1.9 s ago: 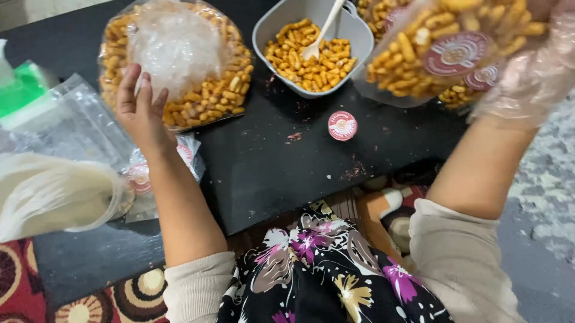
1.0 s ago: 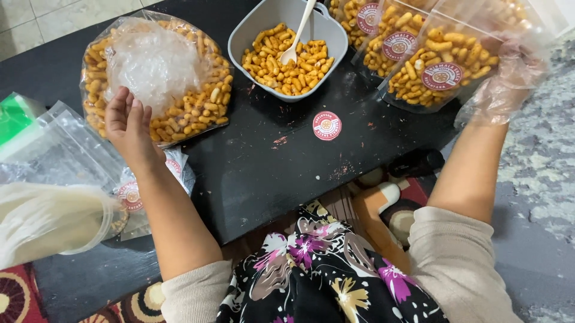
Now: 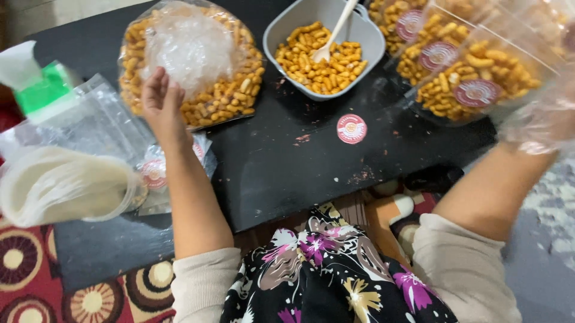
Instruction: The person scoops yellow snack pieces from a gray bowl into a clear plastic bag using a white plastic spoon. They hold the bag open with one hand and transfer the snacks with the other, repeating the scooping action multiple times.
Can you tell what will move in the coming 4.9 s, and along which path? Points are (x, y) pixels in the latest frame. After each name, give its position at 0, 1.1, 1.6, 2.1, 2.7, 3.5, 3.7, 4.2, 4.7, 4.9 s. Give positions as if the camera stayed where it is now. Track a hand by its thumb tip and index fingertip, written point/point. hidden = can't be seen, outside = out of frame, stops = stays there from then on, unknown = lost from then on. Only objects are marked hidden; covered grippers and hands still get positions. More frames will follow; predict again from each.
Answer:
left hand: (174, 83)/(158, 70) (29, 204)/(37, 203) (47, 195)/(56, 206) (59, 224)/(67, 227) (50, 231)/(22, 228) (51, 235)/(10, 245) (53, 235)/(17, 240) (49, 238)/(30, 218) (52, 232)/(48, 210) (51, 230)/(42, 204)
right hand: (532, 23)/(524, 29) (268, 101)/(267, 92) (66, 174)/(75, 177) (77, 175)/(73, 164) (73, 187)/(61, 169) (65, 202)/(66, 181) (73, 179)/(65, 179) (72, 166)/(62, 171) (77, 194)/(54, 173) (77, 186)/(53, 175)

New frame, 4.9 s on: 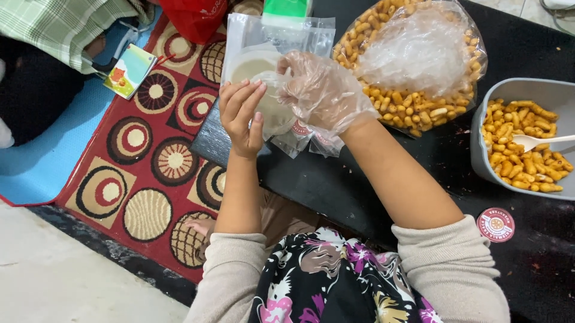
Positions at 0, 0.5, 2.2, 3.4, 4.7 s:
left hand: (256, 112)/(265, 89) (261, 110)/(225, 72) (256, 105)/(226, 63) (254, 108)/(227, 69) (250, 98)/(253, 98)
right hand: (285, 92)/(284, 74) (283, 81)/(280, 75) (270, 85)/(255, 70) (267, 97)/(270, 95) (289, 101)/(278, 103)

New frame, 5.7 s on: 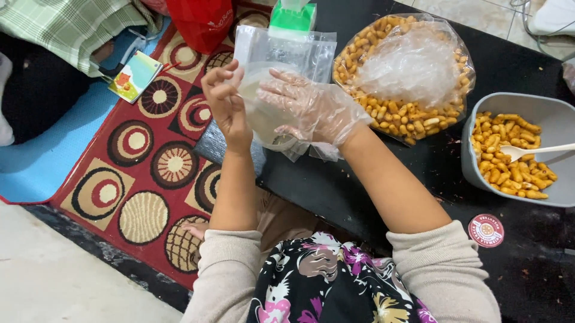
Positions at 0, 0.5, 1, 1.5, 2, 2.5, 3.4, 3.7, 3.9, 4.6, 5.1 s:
empty clear zip pouch: (268, 103) (289, 80) (371, 103) (459, 157) (453, 151) (432, 141) (396, 129) (386, 129) stops
left hand: (233, 94)/(239, 91) (278, 69)/(278, 60) (285, 80)/(290, 48) (399, 159)/(411, 141) (406, 132)/(409, 97) (368, 111)/(369, 109) (433, 172)/(431, 148) (426, 163)/(419, 139) (421, 162)/(418, 140) (418, 160)/(417, 159) (417, 155)/(412, 158)
right hand: (277, 128)/(265, 89) (280, 102)/(278, 77) (419, 89)/(442, 100) (546, 148)/(536, 143) (487, 164)/(502, 147) (485, 163)/(494, 145) (433, 145)/(437, 130) (428, 147)/(427, 131) (423, 150)/(425, 133) (415, 160)/(420, 133) (425, 153)/(428, 143)

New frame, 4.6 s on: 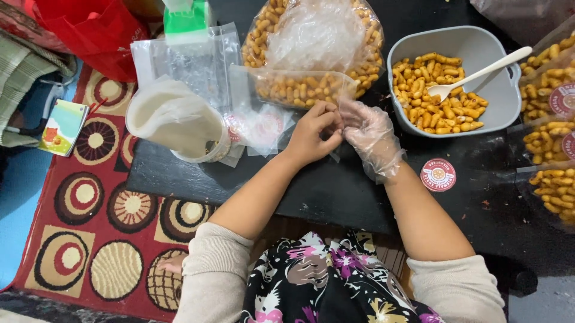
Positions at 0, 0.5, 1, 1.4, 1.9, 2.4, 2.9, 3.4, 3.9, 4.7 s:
empty clear zip pouch: (292, 109) (296, 107) (299, 99) (302, 84) (328, 112) (365, 120) (372, 123) (363, 126) (369, 134) (355, 137)
left hand: (341, 129)/(339, 128) (338, 125)/(334, 129) (333, 120)/(330, 126) (338, 124)/(336, 128) (369, 161)/(363, 160) (375, 175)/(375, 171) (329, 103)/(324, 72) (309, 90)/(311, 90) (316, 103)/(323, 83) (302, 95)/(310, 81)
right hand: (338, 130)/(334, 101) (346, 119)/(346, 109) (346, 110)/(367, 118) (354, 116)/(339, 111) (344, 115)/(334, 88) (346, 113)/(345, 82) (356, 122)/(345, 85) (336, 131)/(339, 94) (325, 130)/(315, 108) (318, 134)/(325, 97)

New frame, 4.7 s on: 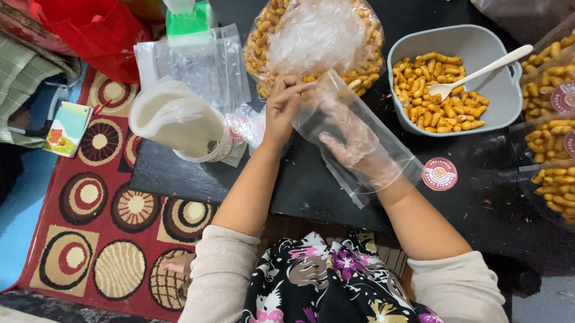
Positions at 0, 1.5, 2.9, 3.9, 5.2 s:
empty clear zip pouch: (354, 136) (352, 147) (357, 143) (351, 164) (353, 148)
left hand: (301, 95)/(310, 82) (290, 96)/(326, 90) (292, 94)/(319, 70) (302, 109)/(334, 103) (273, 97)/(325, 75)
right hand: (318, 134)/(324, 97) (315, 134)/(309, 111) (316, 148)/(308, 117) (304, 151)/(295, 124) (318, 135)/(324, 92)

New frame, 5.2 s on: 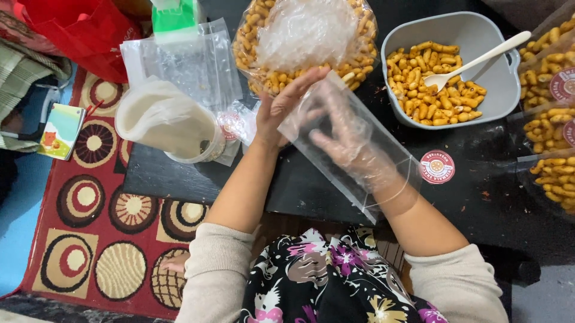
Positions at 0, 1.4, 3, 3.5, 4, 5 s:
empty clear zip pouch: (348, 145) (350, 149) (351, 144) (354, 131) (338, 116) (278, 77)
left hand: (264, 96)/(317, 70) (294, 126)/(316, 80) (305, 140)/(329, 85) (343, 170)/(343, 103) (335, 141)/(315, 87) (301, 113)/(267, 56)
right hand: (312, 133)/(316, 89) (318, 139)/(317, 108) (351, 108)/(324, 92) (362, 118)/(346, 73) (351, 114)/(330, 81) (365, 128)/(340, 88)

